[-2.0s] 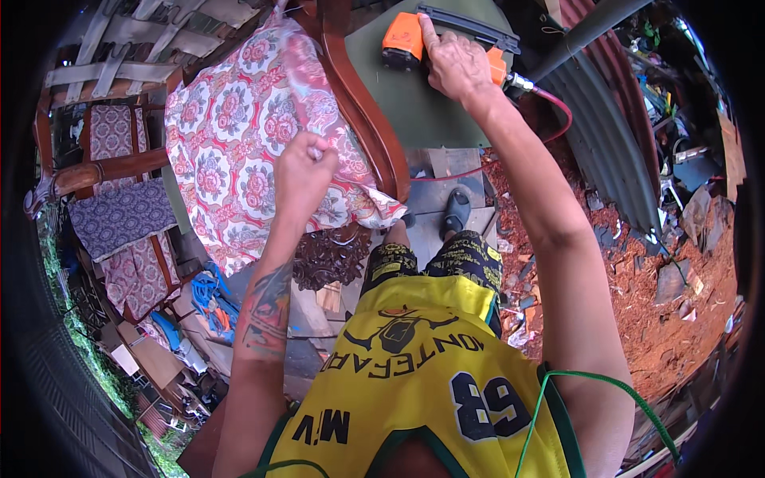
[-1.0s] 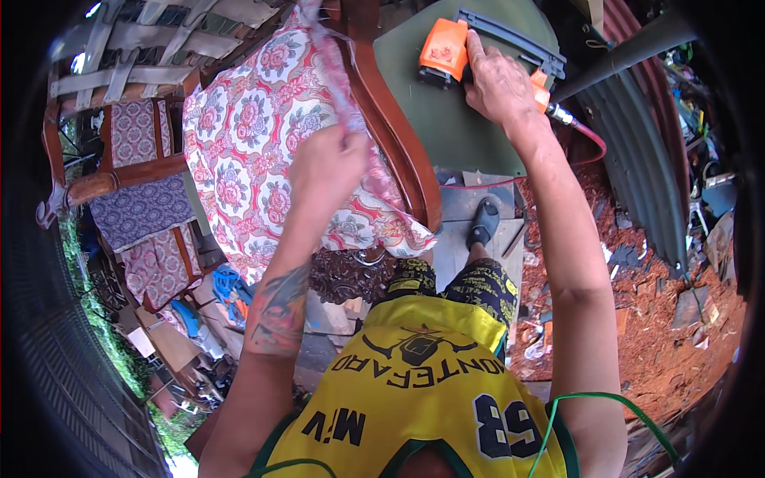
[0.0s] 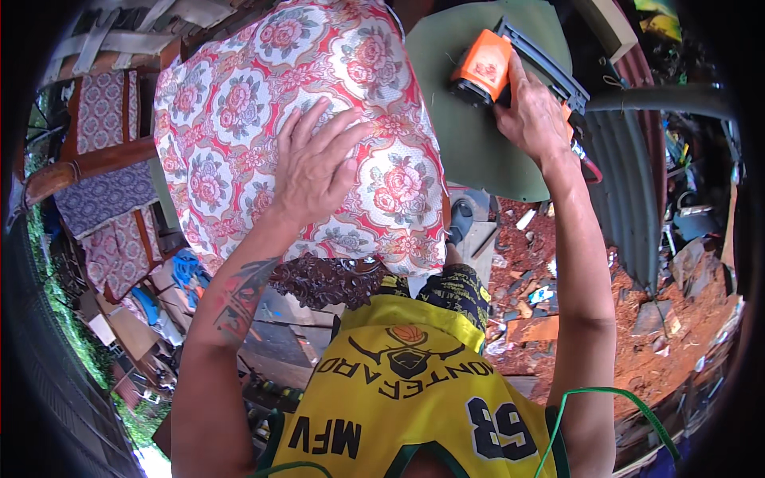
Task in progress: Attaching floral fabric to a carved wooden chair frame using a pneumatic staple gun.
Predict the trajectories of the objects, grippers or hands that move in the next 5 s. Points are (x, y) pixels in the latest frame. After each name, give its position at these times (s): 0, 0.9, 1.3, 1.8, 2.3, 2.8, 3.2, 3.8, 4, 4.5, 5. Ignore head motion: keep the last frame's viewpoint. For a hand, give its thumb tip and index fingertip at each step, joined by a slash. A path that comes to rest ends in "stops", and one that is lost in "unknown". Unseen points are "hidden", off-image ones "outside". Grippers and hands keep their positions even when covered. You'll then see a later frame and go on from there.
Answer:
red and white floral fabric: (293, 134) (294, 137) (284, 137) (289, 147) (293, 159) (296, 172) (297, 172) (302, 176) stops
orange pneumatic staple gun: (514, 74) (558, 182) (575, 223) (480, 88) (420, 70) (400, 73) (409, 68) (403, 74) (406, 75) (404, 80) (442, 77)
left hand: (353, 162)/(366, 126) (351, 147)/(362, 116) (367, 144)/(375, 116) (381, 152)/(380, 116) (386, 147)/(386, 117) (389, 144)/(386, 119) (390, 146)/(385, 128) (390, 151)/(389, 128) (390, 151)/(389, 126) (391, 151)/(389, 129) (370, 150)/(351, 112)
right hand: (505, 103)/(516, 50) (540, 215)/(574, 152) (555, 274)/(576, 212) (510, 136)/(493, 93) (444, 114)/(426, 80) (424, 105)/(405, 80) (434, 104)/(418, 77) (431, 106)/(414, 85) (436, 106)/(416, 82) (432, 103)/(416, 90) (462, 130)/(456, 98)

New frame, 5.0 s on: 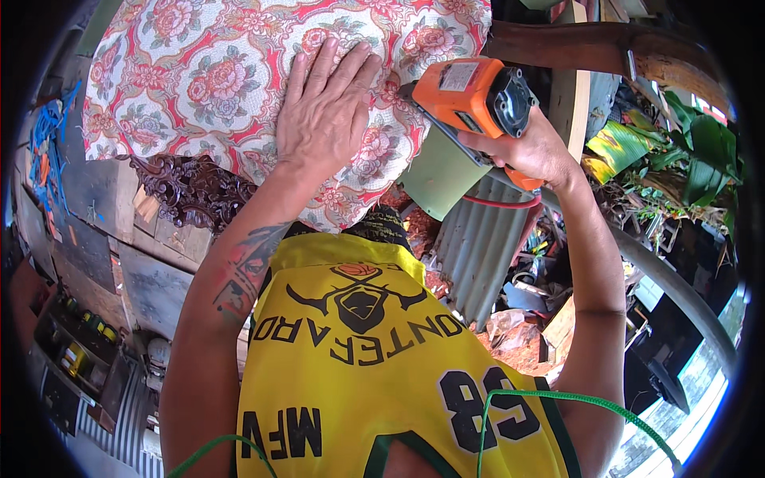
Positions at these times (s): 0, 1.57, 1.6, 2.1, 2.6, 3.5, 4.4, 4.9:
red and white floral fabric: (273, 78) (272, 98) (274, 97) (272, 102) (272, 106) (263, 104) (259, 116) (255, 116)
orange pneumatic staple gun: (476, 102) (432, 84) (431, 84) (444, 91) (427, 105) (422, 99) (447, 132) (429, 126)
left hand: (361, 98)/(375, 58) (376, 113)/(380, 71) (376, 115)/(380, 72) (369, 124)/(375, 80) (374, 126)/(376, 81) (357, 142)/(367, 104) (362, 140)/(373, 111) (362, 143)/(370, 111)
right hand: (463, 143)/(465, 118) (439, 116)/(427, 95) (437, 113)/(425, 94) (447, 134)/(437, 101) (431, 144)/(421, 120) (423, 143)/(420, 120) (443, 173)/(440, 144) (421, 167)/(426, 142)

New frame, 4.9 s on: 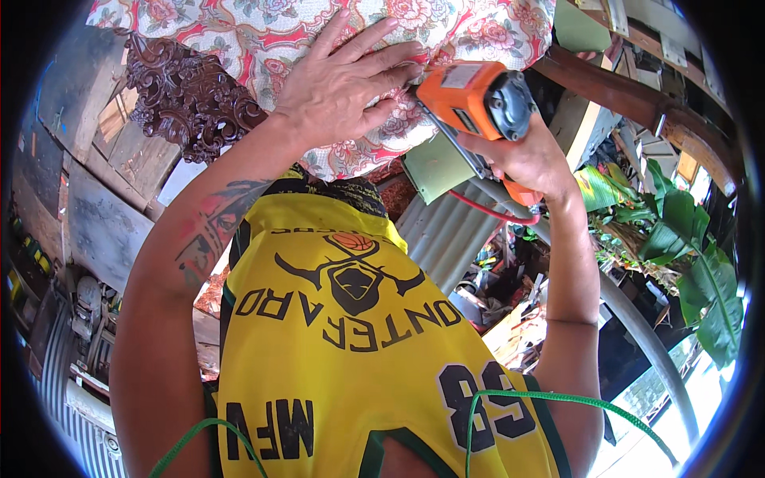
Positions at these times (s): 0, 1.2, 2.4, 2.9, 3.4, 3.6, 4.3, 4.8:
red and white floral fabric: (293, 30) (296, 39) (295, 45) (290, 48) (289, 51) (293, 46) (440, 47) (437, 52)
orange pneumatic staple gun: (475, 104) (465, 96) (465, 131) (466, 120) (454, 115) (455, 112) (462, 120) (448, 146)
left hand: (395, 97)/(415, 70) (400, 109)/(404, 77) (396, 107)/(425, 72) (401, 101)/(429, 67) (403, 105)/(412, 78) (402, 110)/(411, 76) (383, 110)/(405, 83) (384, 112)/(424, 85)
right hand: (456, 138)/(463, 118) (451, 130)/(457, 100) (451, 167)/(454, 134) (447, 155)/(457, 132) (438, 143)/(444, 116) (438, 144)/(445, 120) (447, 153)/(452, 127) (426, 178)/(439, 145)

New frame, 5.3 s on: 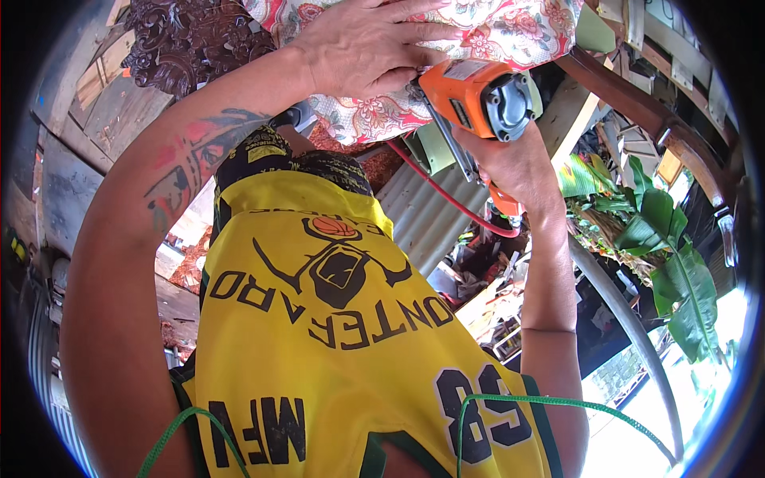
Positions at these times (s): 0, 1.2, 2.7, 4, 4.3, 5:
red and white floral fabric: (478, 30) (477, 37) outside outside outside outside
orange pneumatic staple gun: (475, 104) (450, 129) (404, 224) (456, 227) (456, 226) (476, 224)
left hand: (420, 82)/(449, 59) (416, 79)/(456, 57) (410, 50)/(438, 35) (412, 56)/(443, 46) (397, 77)/(436, 48) (409, 166)/(428, 158)
right hand: (451, 129)/(457, 103) (429, 155)/(438, 124) (399, 250)/(406, 229) (436, 236)/(437, 231) (437, 234)/(437, 230) (469, 228)/(464, 228)

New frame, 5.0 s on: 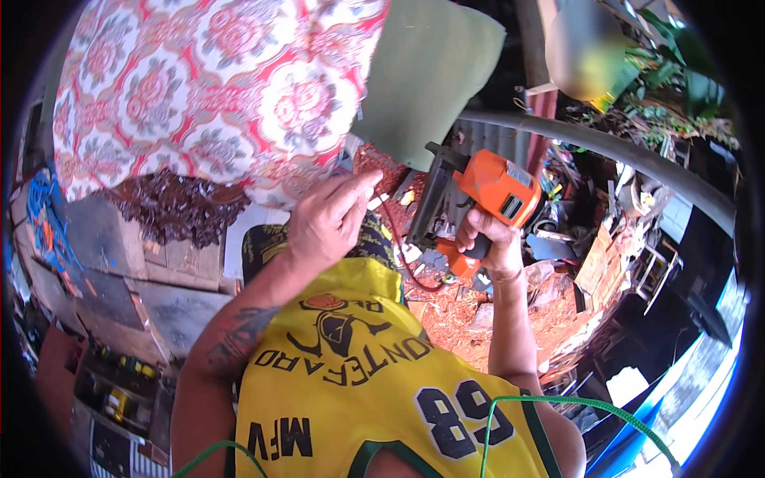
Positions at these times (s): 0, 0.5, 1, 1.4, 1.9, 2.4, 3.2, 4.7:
orange pneumatic staple gun: (480, 201) (461, 106) (444, 78) (456, 80) (458, 81) (458, 88) (500, 96) (443, 49)
left hand: (361, 192)/(372, 174) (396, 120)/(413, 130) (414, 121)/(388, 101) (400, 75)/(402, 99) (410, 82)/(440, 95) (419, 110)/(444, 107) (500, 158)/(491, 119) (259, 265)/(260, 249)
right hand: (473, 210)/(471, 212) (501, 91)/(457, 86) (456, 51)/(455, 77) (460, 79)/(471, 89) (472, 80)/(473, 85) (474, 83)/(472, 86) (505, 98)/(495, 89) (448, 103)/(446, 101)

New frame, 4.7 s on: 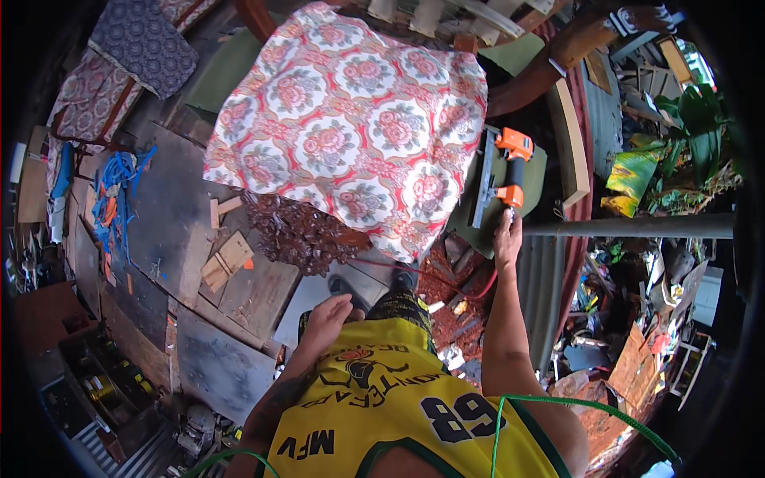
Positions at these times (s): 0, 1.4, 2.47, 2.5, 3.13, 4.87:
orange pneumatic staple gun: (504, 171) hidden hidden hidden (468, 163) (499, 164)
silver strip of staples: hidden hidden (321, 160) (324, 161) (195, 258) (481, 171)
left hand: (351, 306)/(351, 297) (255, 307)/(266, 310) (246, 289)/(255, 290) (245, 288)/(254, 288) (187, 263)/(193, 258) (485, 159)/(479, 151)
right hand: (507, 210)/(505, 211) (298, 214)/(304, 212) (320, 168)/(323, 166) (325, 174)/(329, 174) (208, 266)/(214, 264) (502, 172)/(517, 176)

